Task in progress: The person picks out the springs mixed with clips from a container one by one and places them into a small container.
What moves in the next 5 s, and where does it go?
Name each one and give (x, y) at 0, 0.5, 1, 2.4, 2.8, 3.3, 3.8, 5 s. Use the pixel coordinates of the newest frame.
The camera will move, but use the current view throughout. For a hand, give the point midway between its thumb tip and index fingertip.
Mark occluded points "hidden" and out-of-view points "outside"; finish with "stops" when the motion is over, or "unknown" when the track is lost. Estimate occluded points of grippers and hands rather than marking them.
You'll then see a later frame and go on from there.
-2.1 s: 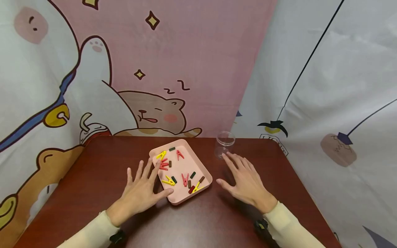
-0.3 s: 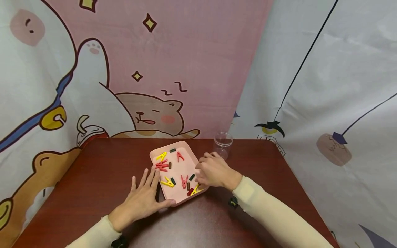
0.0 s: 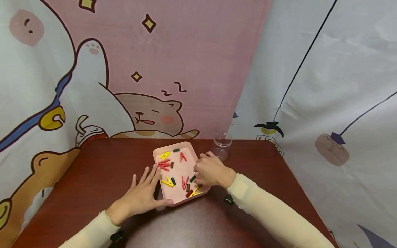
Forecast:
dark green spring: (193, 178) (194, 180) (192, 180) (196, 177) (198, 174) (201, 170) (206, 160) (218, 143)
right hand: (199, 179) (199, 182) (197, 182) (200, 180) (201, 176) (205, 171) (210, 162) (222, 144)

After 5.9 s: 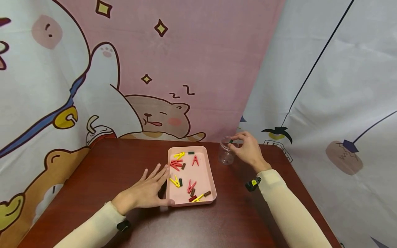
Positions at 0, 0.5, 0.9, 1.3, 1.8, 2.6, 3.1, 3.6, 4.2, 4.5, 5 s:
dark green spring: (231, 141) (231, 141) (218, 159) stops
right hand: (235, 142) (235, 142) (234, 140) (232, 143) (227, 148) (211, 168) (199, 183) (195, 196) (196, 200) (195, 201) (192, 198)

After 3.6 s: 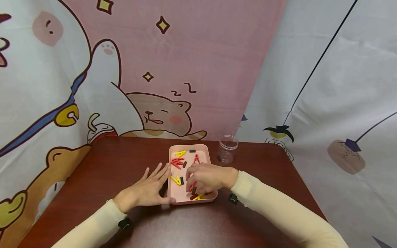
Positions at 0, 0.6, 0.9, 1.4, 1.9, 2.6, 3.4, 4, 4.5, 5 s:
red spring: (194, 196) (194, 196) (193, 197) (190, 194) (188, 189) (189, 181) (197, 171) (205, 160) (215, 152) (223, 144)
right hand: (197, 194) (197, 198) (197, 199) (194, 196) (193, 191) (193, 183) (202, 174) (209, 162) (219, 154) (227, 147)

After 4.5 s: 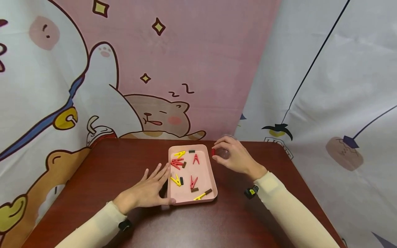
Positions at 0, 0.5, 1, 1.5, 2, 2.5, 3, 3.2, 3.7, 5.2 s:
red spring: (213, 152) (222, 144) (226, 140) (228, 140) (229, 140) (228, 157) hidden hidden hidden hidden
right hand: (217, 154) (226, 147) (231, 141) (233, 141) (232, 141) (232, 139) (232, 140) (231, 144) (222, 154) (211, 181)

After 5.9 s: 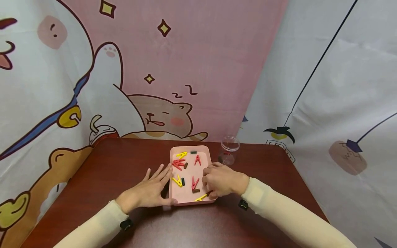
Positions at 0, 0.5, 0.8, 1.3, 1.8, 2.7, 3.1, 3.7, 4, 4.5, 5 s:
brown spring: (209, 193) (208, 193) (208, 192) (207, 192) (207, 188) (207, 182) (209, 180) (211, 175) (211, 173) (213, 169) (215, 162)
right hand: (213, 194) (214, 194) (215, 192) (214, 192) (212, 189) (213, 183) (215, 182) (217, 177) (218, 174) (220, 170) (221, 164)

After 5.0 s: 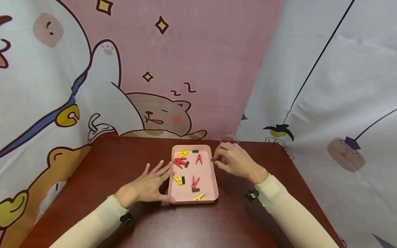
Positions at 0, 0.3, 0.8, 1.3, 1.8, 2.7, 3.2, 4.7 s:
brown spring: (214, 160) (217, 154) (223, 146) (227, 142) (229, 142) hidden hidden hidden
right hand: (220, 162) (222, 157) (229, 149) (234, 144) (235, 143) (234, 140) (234, 140) (224, 154)

